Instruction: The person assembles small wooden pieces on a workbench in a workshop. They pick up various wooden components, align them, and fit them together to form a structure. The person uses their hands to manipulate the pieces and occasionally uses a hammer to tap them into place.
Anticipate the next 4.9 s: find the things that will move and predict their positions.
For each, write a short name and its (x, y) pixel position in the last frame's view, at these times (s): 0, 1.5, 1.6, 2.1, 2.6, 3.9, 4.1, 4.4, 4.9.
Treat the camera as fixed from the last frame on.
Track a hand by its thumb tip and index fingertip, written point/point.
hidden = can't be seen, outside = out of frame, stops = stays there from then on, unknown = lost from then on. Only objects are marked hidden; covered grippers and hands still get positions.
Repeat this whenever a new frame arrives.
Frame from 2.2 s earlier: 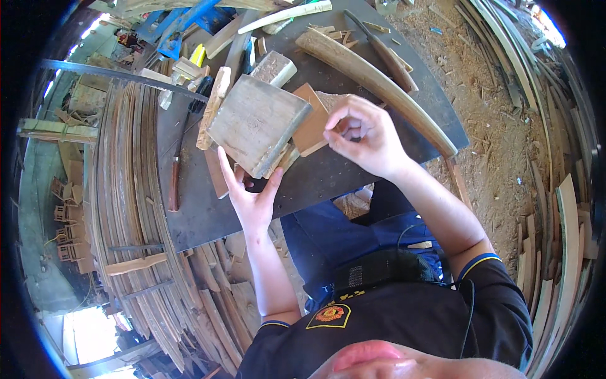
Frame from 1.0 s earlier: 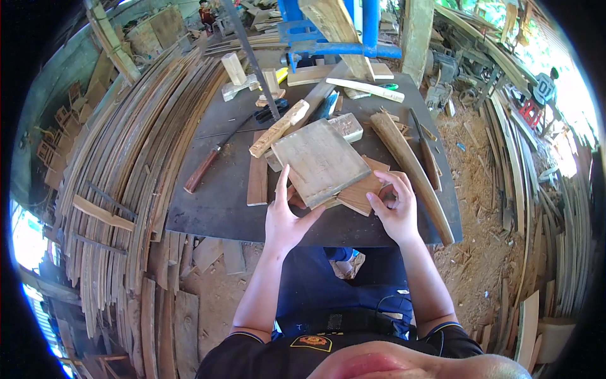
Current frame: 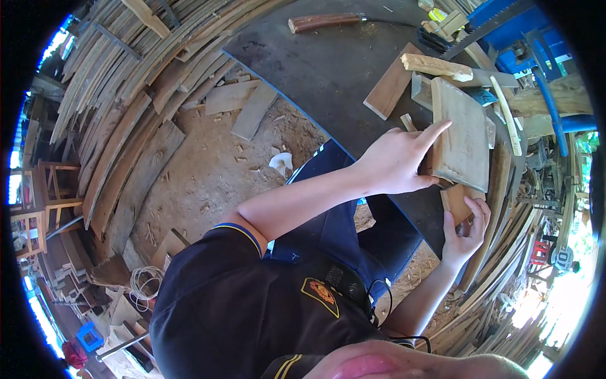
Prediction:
square grey wooden board with attached block: (461, 133) (460, 142) (460, 140) (458, 139) (472, 131) (344, 21) (373, 42) (375, 30) (375, 30)
small reddish-brown rectangular plank: (460, 204) (471, 188) (471, 182) (466, 183) (459, 169) (461, 170) (463, 172) (461, 172) (454, 165)
left hand: (431, 182)/(445, 118) (421, 168)/(434, 107) (421, 169)/(433, 106) (423, 162)/(427, 104) (434, 144)/(444, 105) (324, 63)/(313, 29) (341, 82)/(340, 26) (321, 55)/(310, 19) (303, 42)/(301, 25)
right hand: (445, 214)/(466, 199) (452, 191)/(479, 181) (449, 189)/(476, 179) (449, 190)/(475, 182) (437, 189)/(470, 177) (442, 187)/(476, 182) (443, 188)/(477, 183) (442, 187)/(476, 182) (441, 187)/(469, 181)

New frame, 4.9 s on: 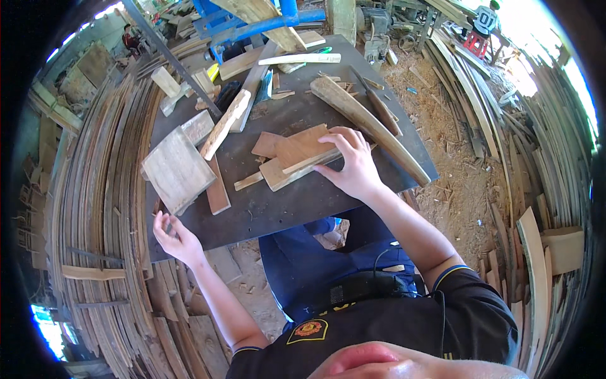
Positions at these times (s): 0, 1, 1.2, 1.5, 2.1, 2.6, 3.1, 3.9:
small reddish-brown rectangular plank: (305, 148) (295, 137) (288, 140) (286, 139) (282, 136) (288, 142) stops
grey-blue sandpaper sheet: (265, 86) (265, 86) (265, 86) (265, 86) (285, 84) (284, 111) (286, 115) (291, 127)
left hand: (170, 217)/(159, 211) (294, 106)/(279, 100) (285, 105)/(270, 101) (281, 104)/(266, 101) (272, 105)/(267, 94) (252, 114)/(250, 105) (256, 108)/(254, 102) (273, 115)/(269, 111)
right hand: (319, 167)/(323, 139) (310, 153)/(314, 129) (307, 155)/(310, 131) (307, 153)/(309, 130) (304, 151)/(307, 130) (308, 142)/(322, 105) (309, 133)/(316, 123) (310, 128)/(318, 132)

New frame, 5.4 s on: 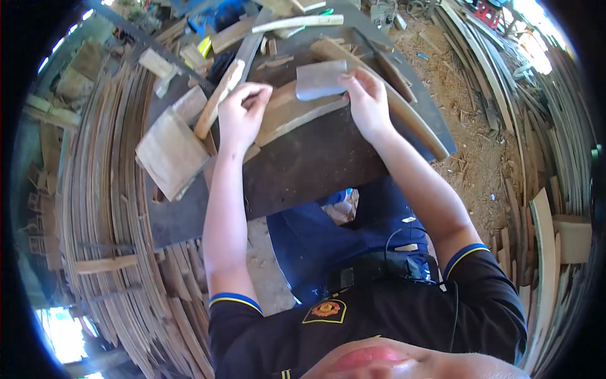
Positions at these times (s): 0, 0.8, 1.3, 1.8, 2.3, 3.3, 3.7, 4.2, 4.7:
small reddish-brown rectangular plank: (282, 102) (269, 90) (268, 85) (290, 99) (287, 103) (273, 89) (262, 85) (256, 90) (256, 90)
grey-blue sandpaper sheet: (321, 80) (330, 79) (331, 79) (334, 77) (319, 80) (316, 98) (305, 109) (303, 108) (318, 102)
flat tan wooden piece with pointed end: (295, 117) (295, 117) (295, 117) (295, 117) (295, 117) (295, 117) (295, 117) (311, 103) (305, 105)
left hand: (269, 90)/(268, 90) (269, 96)/(259, 84) (244, 80)/(244, 83) (276, 93)/(270, 89) (298, 117)/(280, 86) (283, 98)/(268, 78) (283, 100)/(271, 80) (301, 125)/(295, 96) (314, 122)/(303, 91)
right hand: (340, 78)/(340, 86) (345, 72)/(345, 79) (346, 72)/(348, 81) (350, 70)/(349, 79) (337, 76)/(338, 85) (332, 90)/(334, 90) (319, 107)/(334, 107) (327, 92)/(334, 87) (332, 24)/(329, 2)

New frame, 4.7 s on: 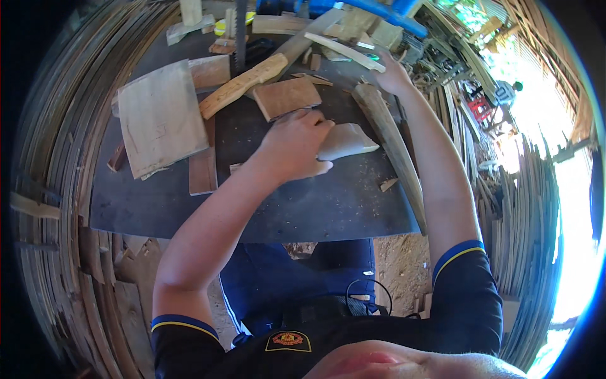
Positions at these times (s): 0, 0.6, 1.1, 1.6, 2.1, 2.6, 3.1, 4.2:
grey-blue sandpaper sheet: (341, 141) (308, 81) (288, 80) (283, 84) (281, 84) (277, 86) (276, 84) (281, 77)
flat tan wooden piece with pointed end: (347, 145) (321, 86) (298, 87) (301, 90) (310, 91) (316, 86) (322, 86) (327, 85)
long pale wooden stick: (346, 51) (358, 59) (313, 64) (310, 80) (310, 69) (303, 86) (297, 88) (296, 95)
left hand: (327, 158)/(331, 123) (301, 108)/(290, 63) (283, 104)/(266, 73) (292, 101)/(268, 70) (284, 100)/(269, 73) (287, 101)/(265, 79) (280, 101)/(262, 79) (269, 101)/(254, 74)
right hand: (371, 70)/(380, 49) (384, 76)/(388, 69) (358, 91)/(354, 72) (333, 113)/(326, 83) (324, 87)/(318, 80) (317, 120)/(313, 92) (297, 120)/(295, 89) (287, 123)/(298, 102)

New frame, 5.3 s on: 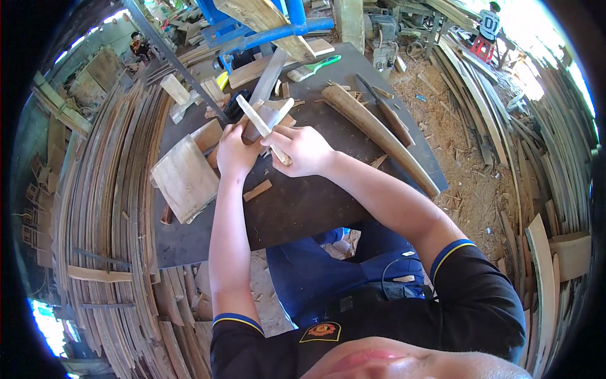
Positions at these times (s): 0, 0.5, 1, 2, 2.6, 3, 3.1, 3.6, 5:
grey-blue sandpaper sheet: (264, 117) (256, 127) (257, 126) (257, 128) (257, 122) (257, 127) stops
long pale wooden stick: (262, 128) (266, 128) (273, 132) (273, 128) (266, 132) (270, 128) (279, 131) (275, 129) (291, 120)
left hand: (259, 139)/(245, 123) (265, 138)/(246, 124) (266, 137)/(248, 123) (266, 138)/(246, 121) (262, 139)/(243, 122) (266, 138)/(240, 115) (268, 138)/(239, 114) (270, 137)/(237, 115) (272, 137)/(235, 116)
right hand: (277, 157)/(267, 144) (279, 149)/(270, 136) (283, 153)/(273, 141) (278, 143)/(281, 129) (273, 149)/(272, 142) (278, 142)/(279, 138) (292, 138)/(290, 138) (294, 130)/(291, 134) (315, 106)/(305, 112)

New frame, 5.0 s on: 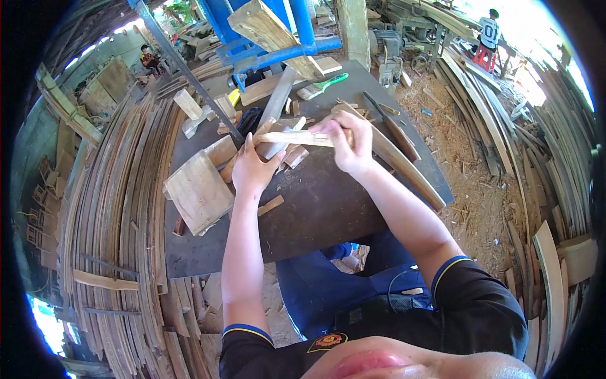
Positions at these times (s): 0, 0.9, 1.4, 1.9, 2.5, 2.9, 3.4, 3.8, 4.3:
long pale wooden stick: (303, 138) (294, 135) (283, 142) (281, 141) (294, 132) (271, 139) (279, 138) (280, 137) (286, 133)
right hand: (326, 125)/(317, 131) (320, 130)/(313, 132) (305, 142)/(303, 142) (303, 141)/(303, 136) (303, 141)/(312, 111) (300, 151)/(288, 139) (301, 142)/(298, 127) (297, 148)/(293, 132) (305, 135)/(303, 114)

